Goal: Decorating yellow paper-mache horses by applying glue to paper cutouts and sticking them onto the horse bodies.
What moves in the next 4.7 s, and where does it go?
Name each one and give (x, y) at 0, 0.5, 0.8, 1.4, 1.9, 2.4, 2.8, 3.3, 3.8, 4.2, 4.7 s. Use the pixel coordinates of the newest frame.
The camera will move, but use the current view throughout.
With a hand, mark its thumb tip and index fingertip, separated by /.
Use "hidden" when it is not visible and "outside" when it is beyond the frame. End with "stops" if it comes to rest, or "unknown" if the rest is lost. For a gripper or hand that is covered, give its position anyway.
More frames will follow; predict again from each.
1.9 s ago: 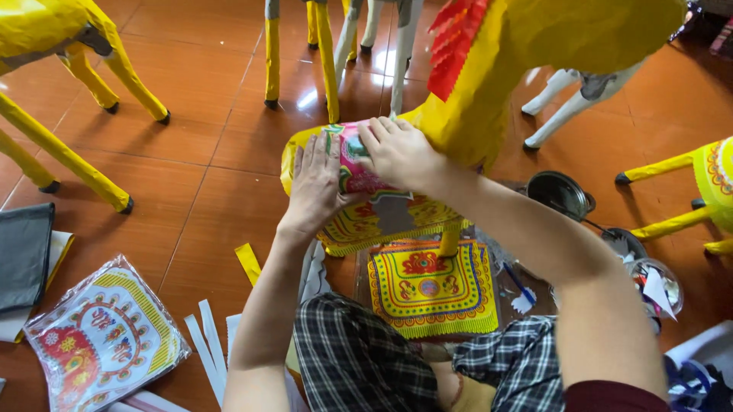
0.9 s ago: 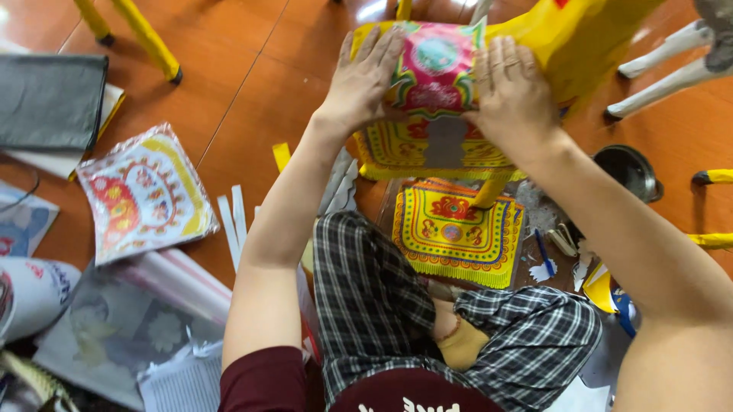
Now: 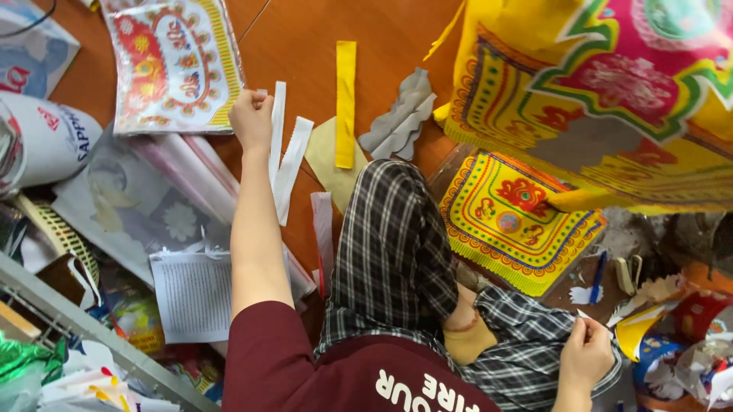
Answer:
white paper strip bunch: (277, 132) (277, 132) (277, 102) hidden hidden outside outside outside outside outside outside
left hand: (269, 97)/(267, 102) (265, 104)/(265, 106) (281, 99)/(271, 98) (299, 109)/(293, 110) (347, 25)/(343, 21) outside unknown
right hand: (581, 319)/(584, 323) (585, 322)/(589, 318) (574, 320)/(579, 315) (581, 326)/(581, 318) (577, 321)/(578, 316) (597, 334)/(597, 326) (593, 333)/(592, 324) (590, 331)/(587, 323) (592, 332)/(591, 324) (598, 326)/(600, 325) (638, 359)/(621, 366)

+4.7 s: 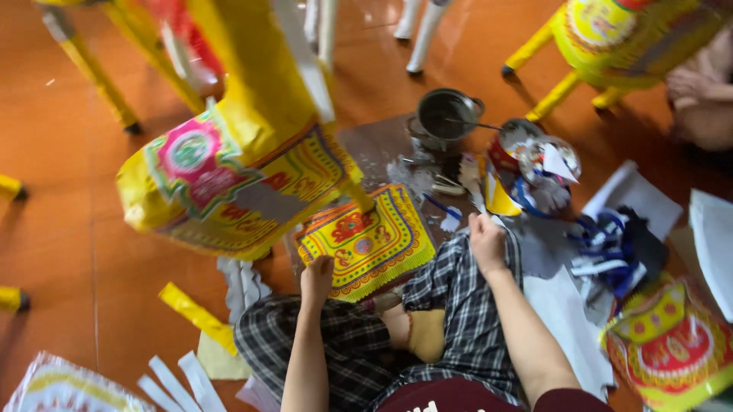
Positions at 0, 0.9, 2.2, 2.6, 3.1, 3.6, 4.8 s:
small multicolored paper cutout: hidden hidden (374, 251) (383, 172) (397, 173) (411, 175) outside
left hand: (332, 261)/(332, 261) (336, 284)/(324, 269) (366, 270)/(362, 248) (352, 256)/(353, 256) (352, 260)/(349, 257) (351, 248)/(353, 242) outside
right hand: (472, 217)/(475, 230) (555, 229)/(556, 231) (391, 251)/(380, 239) (390, 172)/(384, 168) (419, 127)/(415, 126) (414, 177)/(404, 170) (400, 124)/(401, 118)

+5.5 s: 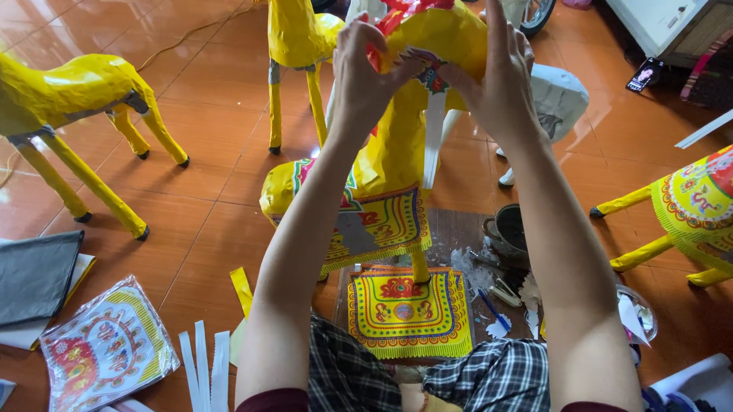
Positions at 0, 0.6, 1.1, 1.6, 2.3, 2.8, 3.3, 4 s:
yellow paper-mache horse with pink saddle: (384, 177) (384, 177) (384, 177) (343, 196) (398, 177) (421, 185) (422, 189) (420, 159)
small multicolored paper cutout: (424, 70) (424, 64) (439, 76) (439, 76) hidden hidden hidden hidden
left hand: (417, 63)/(384, 53) (403, 59)/outside (368, 203)/(374, 197) (418, 291)/(416, 284) (401, 303)/(391, 286) (372, 290)/(366, 272) (364, 280)/(360, 267) (355, 266)/(356, 241)
right hand: (436, 68)/outside (434, 86)/(487, 9) (483, 170)/(482, 167) (415, 210)/(415, 182) (431, 223)/(443, 211) (431, 269)/(447, 262) (431, 271)/(446, 256) (429, 254)/(438, 243)

